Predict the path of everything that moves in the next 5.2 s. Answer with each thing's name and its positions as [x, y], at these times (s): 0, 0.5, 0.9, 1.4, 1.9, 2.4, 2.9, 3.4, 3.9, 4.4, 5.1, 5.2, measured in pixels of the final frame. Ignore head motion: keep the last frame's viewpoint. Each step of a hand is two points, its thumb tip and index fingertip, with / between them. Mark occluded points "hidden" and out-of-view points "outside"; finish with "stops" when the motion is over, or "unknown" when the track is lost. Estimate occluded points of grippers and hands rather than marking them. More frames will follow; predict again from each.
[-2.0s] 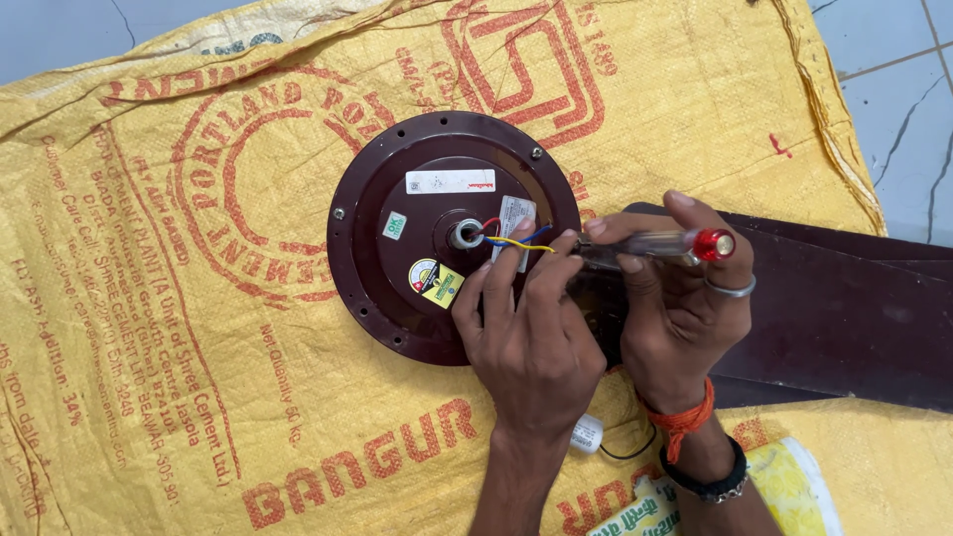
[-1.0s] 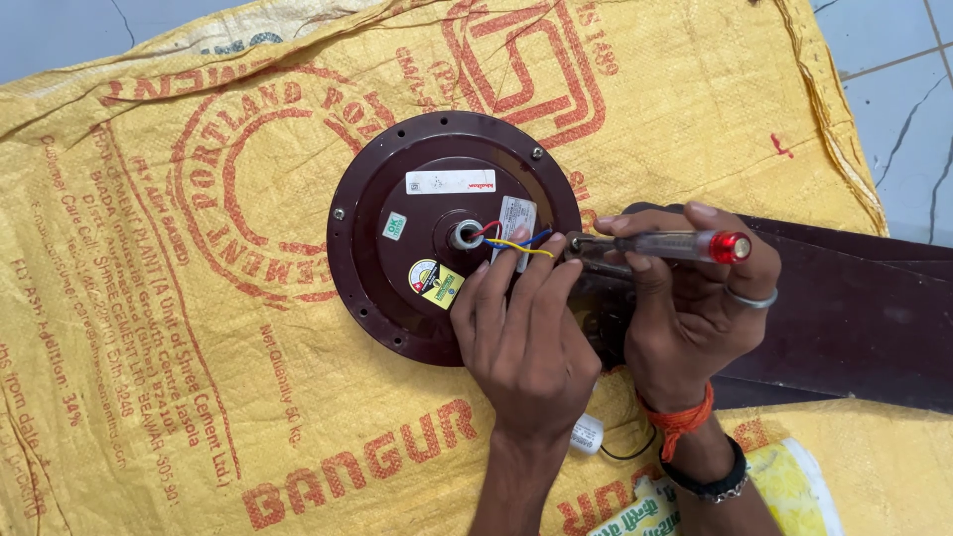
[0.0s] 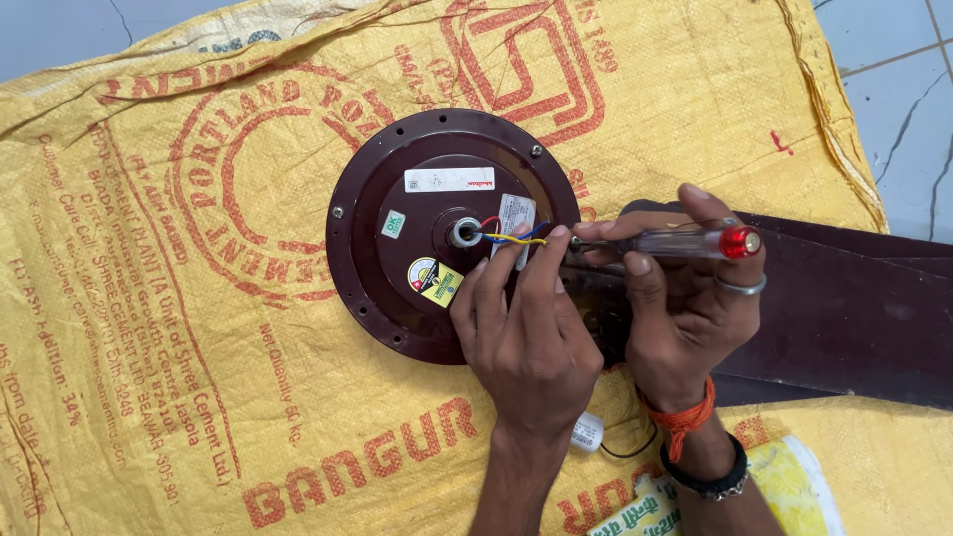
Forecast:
clear tester screwdriver with red cap: [673, 243] [671, 255] [669, 249] [678, 249] [683, 247] [670, 264] [676, 249] [693, 254] [691, 249] [682, 253] stops
right hand: [633, 248]/[694, 189] [640, 249]/[706, 195] [621, 252]/[661, 205] [640, 246]/[722, 186] [635, 242]/[698, 196] [614, 258]/[646, 216] [637, 250]/[706, 186] [643, 245]/[686, 210] [635, 240]/[683, 228] [640, 244]/[693, 197] [637, 245]/[688, 197] [652, 251]/[738, 187]

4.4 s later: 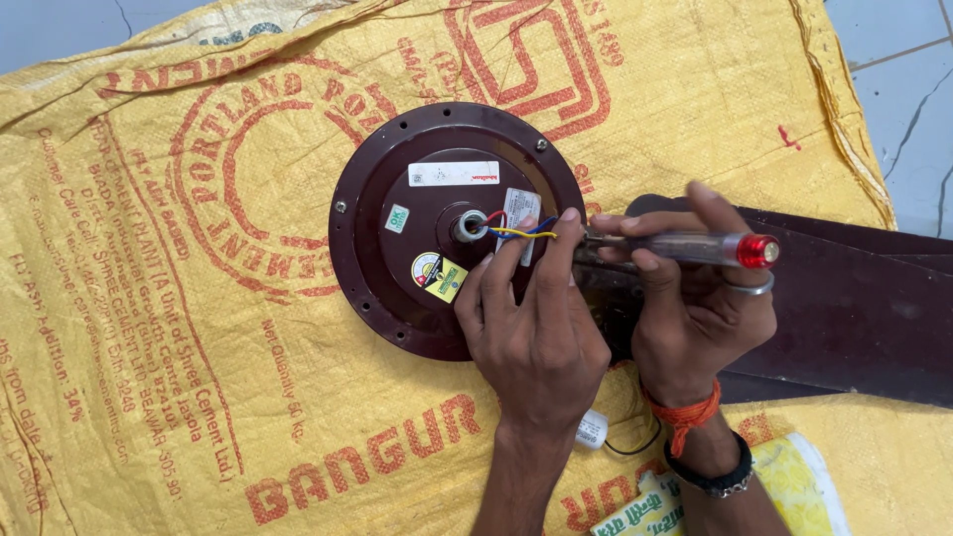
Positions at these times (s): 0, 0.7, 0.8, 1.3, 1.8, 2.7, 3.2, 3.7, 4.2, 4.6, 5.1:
clear tester screwdriver with red cap: [688, 247] [689, 253] [692, 249] [683, 263] [693, 232] [673, 246] [680, 233] [669, 232] [647, 246] [657, 249] [641, 233]
left hand: [564, 264]/[563, 214] [562, 268]/[566, 216] [560, 269]/[564, 218] [562, 266]/[565, 215] [562, 263]/[559, 216] [593, 255]/[577, 223] [600, 269]/[603, 243] [569, 275]/[573, 244] [619, 302]/[660, 264] [612, 302]/[657, 247] [614, 290]/[639, 241]
right hand: [645, 238]/[700, 190] [642, 239]/[695, 190] [657, 245]/[747, 180] [635, 250]/[661, 218] [657, 238]/[720, 181] [639, 246]/[665, 210] [624, 242]/[659, 202] [624, 232]/[625, 222] [615, 242]/[604, 221] [597, 242]/[614, 229] [596, 234]/[616, 212]

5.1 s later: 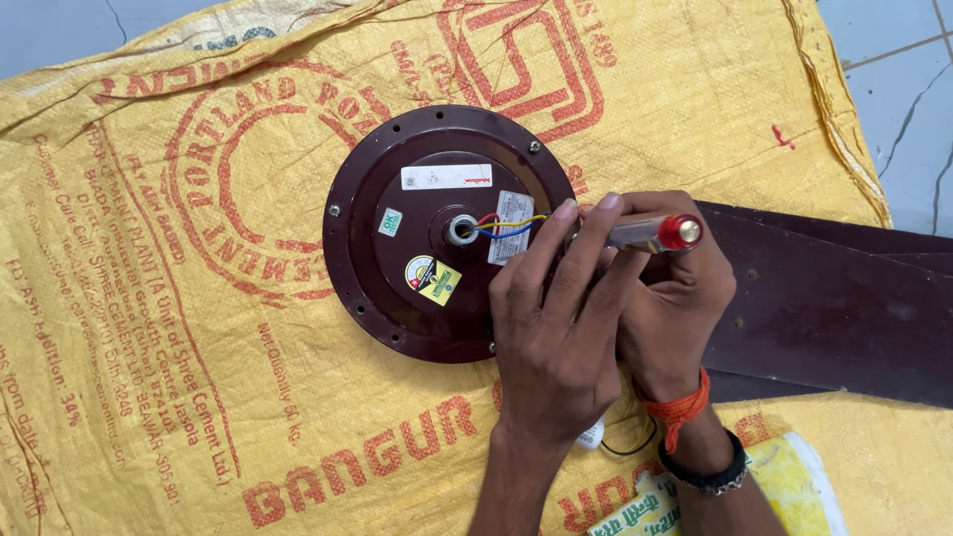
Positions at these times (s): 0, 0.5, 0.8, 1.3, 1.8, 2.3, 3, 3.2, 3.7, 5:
left hand: [610, 290]/[635, 241] [603, 287]/[627, 226] [625, 293]/[635, 234] [626, 297]/[630, 232] [630, 310]/[628, 231] [648, 313]/[631, 230] [628, 305]/[622, 235] [642, 305]/[631, 234] [637, 310]/[629, 240] [617, 313]/[635, 245]
right hand: [593, 235]/[612, 213] [591, 244]/[609, 220] [603, 234]/[607, 220] [590, 243]/[614, 217] [594, 242]/[601, 228] [601, 239]/[600, 225] [597, 237]/[607, 213] [605, 231]/[606, 222] [599, 235]/[606, 210] [595, 243]/[597, 237]

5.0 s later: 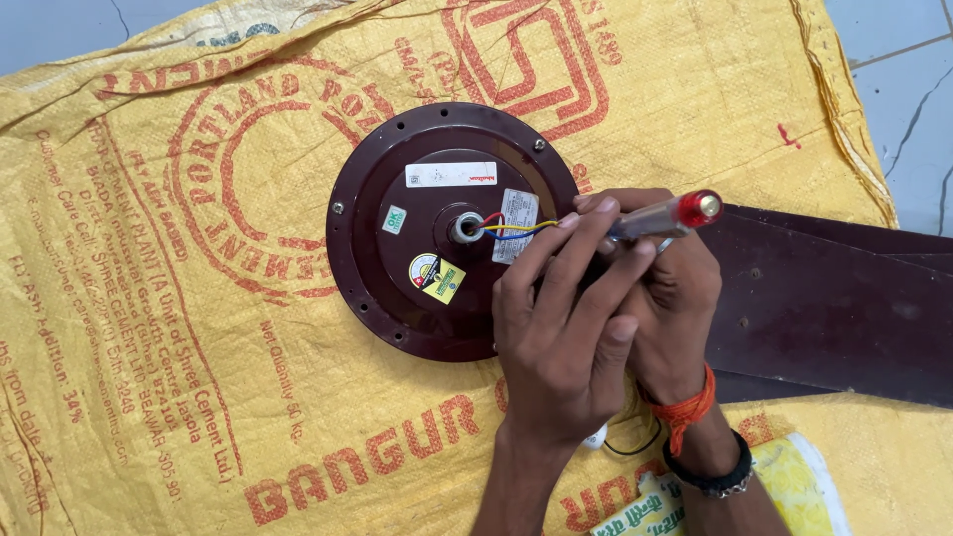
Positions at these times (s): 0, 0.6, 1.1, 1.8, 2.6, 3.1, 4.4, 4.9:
clear tester screwdriver with red cap: [646, 222] [639, 246] [631, 231] [617, 226] [628, 230] [649, 230] [631, 239] [643, 243]
left hand: [621, 311]/[639, 243] [631, 307]/[637, 245] [623, 302]/[629, 238] [620, 303]/[620, 233] [622, 306]/[627, 235] [545, 336]/[561, 271] [622, 303]/[624, 244] [622, 303]/[625, 247]
right hand: [599, 242]/[601, 235] [597, 245]/[597, 233] [589, 246]/[603, 207] [597, 233]/[585, 215] [593, 241]/[593, 222] [598, 231]/[595, 222] [585, 247]/[579, 223] [594, 242]/[599, 225]

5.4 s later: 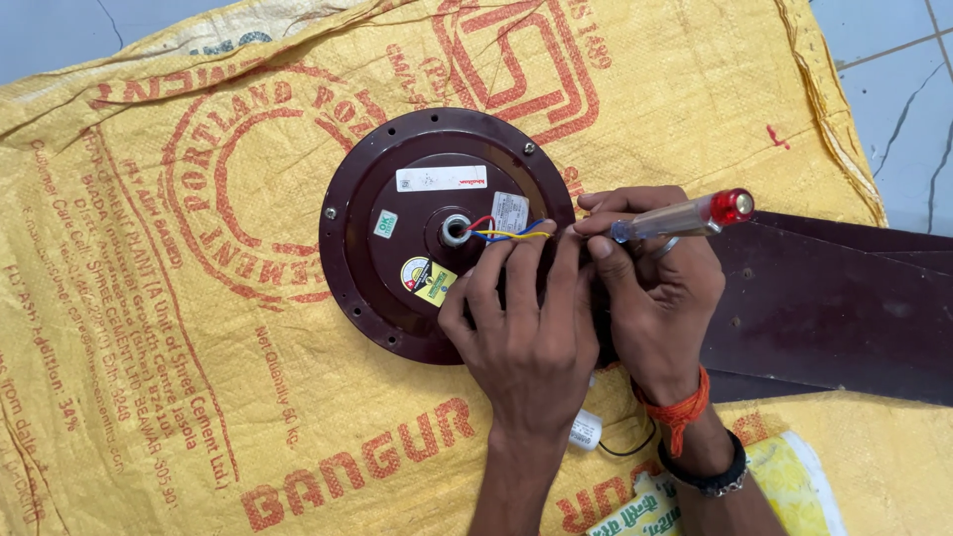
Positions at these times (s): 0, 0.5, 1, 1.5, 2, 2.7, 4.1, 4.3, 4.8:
clear tester screwdriver with red cap: [666, 222] [700, 206] [641, 293] [629, 310] [685, 339] [643, 299] [657, 274] [665, 266] [682, 256]
left hand: [583, 259]/[565, 233] [569, 259]/[562, 237] [513, 292]/[529, 268] [477, 307]/[493, 279] [463, 308]/[474, 277] [463, 284]/[459, 248] [455, 283]/[472, 251] [442, 301]/[462, 269] [480, 260]/[437, 225]
right hand: [590, 234]/[588, 222] [611, 230]/[612, 218] [583, 239]/[597, 220] [585, 235]/[594, 223] [586, 343]/[579, 322] [570, 304]/[592, 246] [570, 291]/[592, 274] [576, 273]/[595, 258] [588, 278]/[615, 240]

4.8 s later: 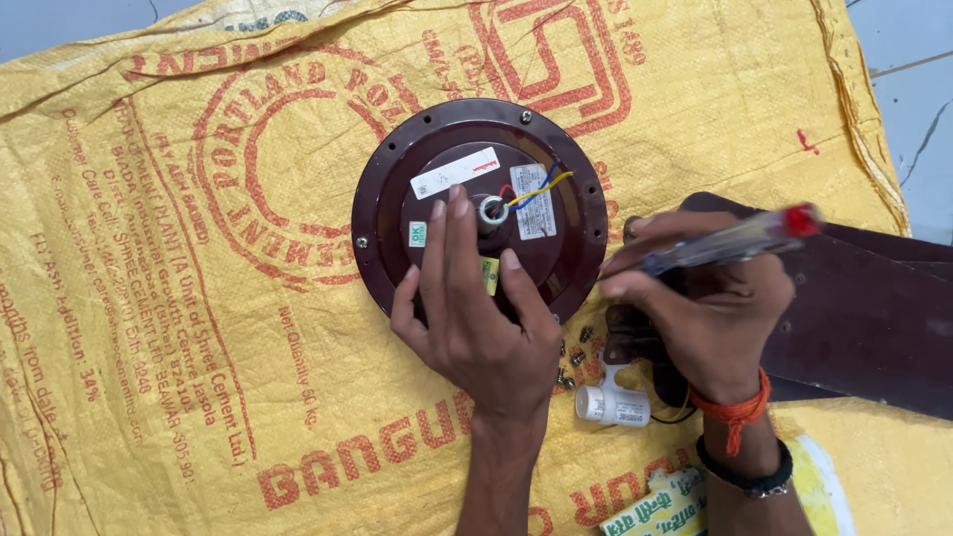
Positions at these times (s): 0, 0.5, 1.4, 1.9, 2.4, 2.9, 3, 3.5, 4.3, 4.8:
clear tester screwdriver with red cap: [712, 247] [659, 267] [651, 288] [664, 258] [640, 256] [646, 251] [645, 251] [634, 253] [621, 242] [614, 244]
left hand: [503, 245]/[462, 207] [512, 242]/[469, 209] [509, 254]/[476, 225] [529, 272]/[543, 250] [585, 266]/[584, 227] [633, 268]/[616, 226] [631, 264]/[615, 226] [629, 262]/[612, 237] [622, 260]/[600, 230] [618, 261]/[591, 235]
right hand: [612, 267]/[642, 229] [575, 302]/[601, 284] [569, 311]/[591, 292] [582, 279]/[606, 231] [592, 267]/[608, 239] [607, 263]/[609, 243] [605, 262]/[611, 247] [616, 263]/[616, 240] [600, 266]/[612, 245] [602, 260]/[607, 239]

